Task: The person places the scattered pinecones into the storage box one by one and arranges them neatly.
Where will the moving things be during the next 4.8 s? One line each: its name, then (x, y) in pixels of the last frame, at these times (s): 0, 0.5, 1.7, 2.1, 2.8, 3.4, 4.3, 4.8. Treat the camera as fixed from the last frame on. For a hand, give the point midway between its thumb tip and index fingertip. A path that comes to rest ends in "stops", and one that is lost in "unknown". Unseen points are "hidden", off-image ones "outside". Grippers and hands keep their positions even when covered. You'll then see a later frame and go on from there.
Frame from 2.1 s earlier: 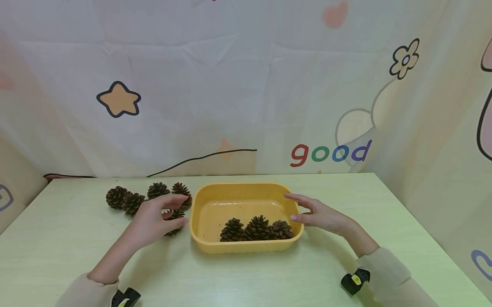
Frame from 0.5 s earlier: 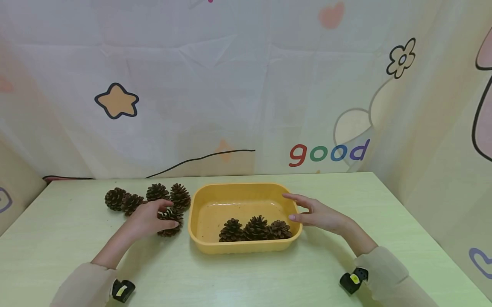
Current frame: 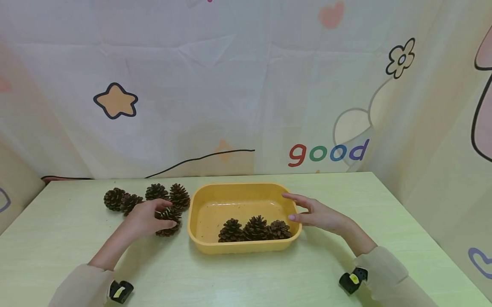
brown pinecone: (168, 221) (165, 217) (180, 207) (194, 210) (203, 217) (207, 222) (210, 225) (210, 226)
left hand: (182, 210) (180, 205) (192, 197) (205, 201) (214, 207) (218, 214) stops

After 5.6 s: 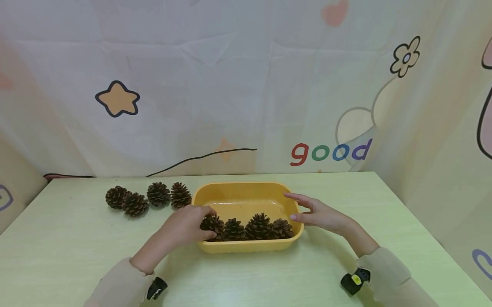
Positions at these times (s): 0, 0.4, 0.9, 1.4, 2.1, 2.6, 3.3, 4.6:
left hand: (221, 220) (221, 220) (214, 214) (194, 207) (153, 193) (133, 186) (129, 188) (128, 189)

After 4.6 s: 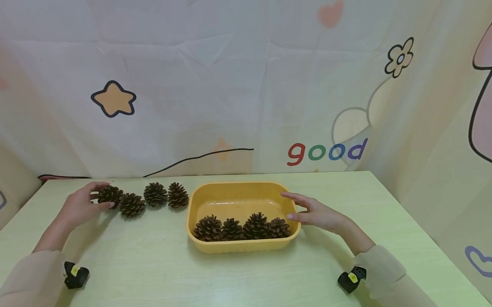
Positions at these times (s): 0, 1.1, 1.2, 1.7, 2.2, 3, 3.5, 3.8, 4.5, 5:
brown pinecone: (110, 197) (114, 187) (116, 187) (143, 187) (178, 186) (233, 184) (261, 190) (271, 196) (274, 207) (277, 209)
left hand: (125, 190) (126, 180) (129, 180) (154, 181) (185, 181) (239, 180) (266, 184) (276, 191) (277, 202) (278, 202)

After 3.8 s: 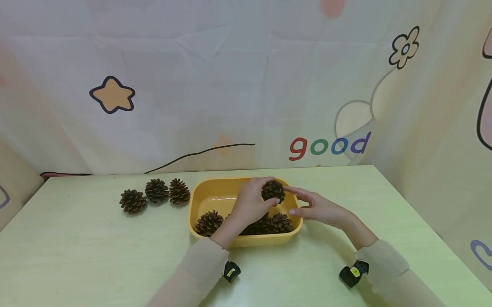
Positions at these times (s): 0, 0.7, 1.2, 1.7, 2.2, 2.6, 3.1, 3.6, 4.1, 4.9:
brown pinecone: (273, 192) (276, 203) stops
left hand: (277, 187) (279, 197) (280, 197) (279, 198) (274, 197) (254, 190) (214, 184) (183, 185) (160, 182) (143, 184)

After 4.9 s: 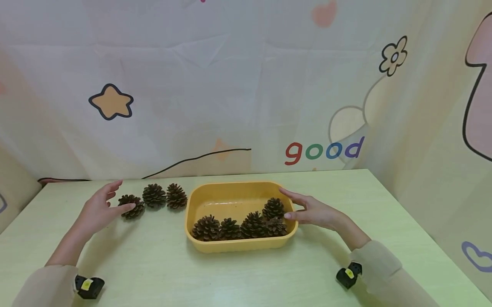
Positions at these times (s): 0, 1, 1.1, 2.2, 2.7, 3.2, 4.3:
brown pinecone: (131, 206) (131, 206) (132, 206) (134, 198) (152, 195) (180, 193) (231, 197)
left hand: (140, 188) (142, 194) (143, 195) (146, 188) (162, 185) (188, 184) (239, 188)

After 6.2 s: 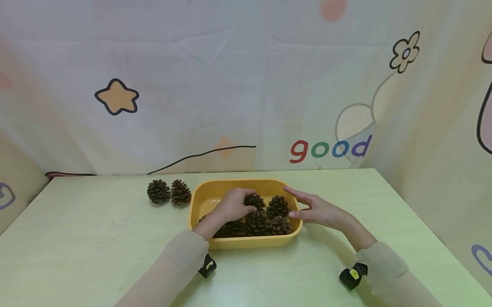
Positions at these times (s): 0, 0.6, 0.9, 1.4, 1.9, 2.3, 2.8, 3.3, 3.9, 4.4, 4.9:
left hand: (259, 197) (257, 195) (248, 192) (220, 186) (192, 182) (175, 181) (167, 179) (168, 182) (170, 183) (165, 182) (164, 180)

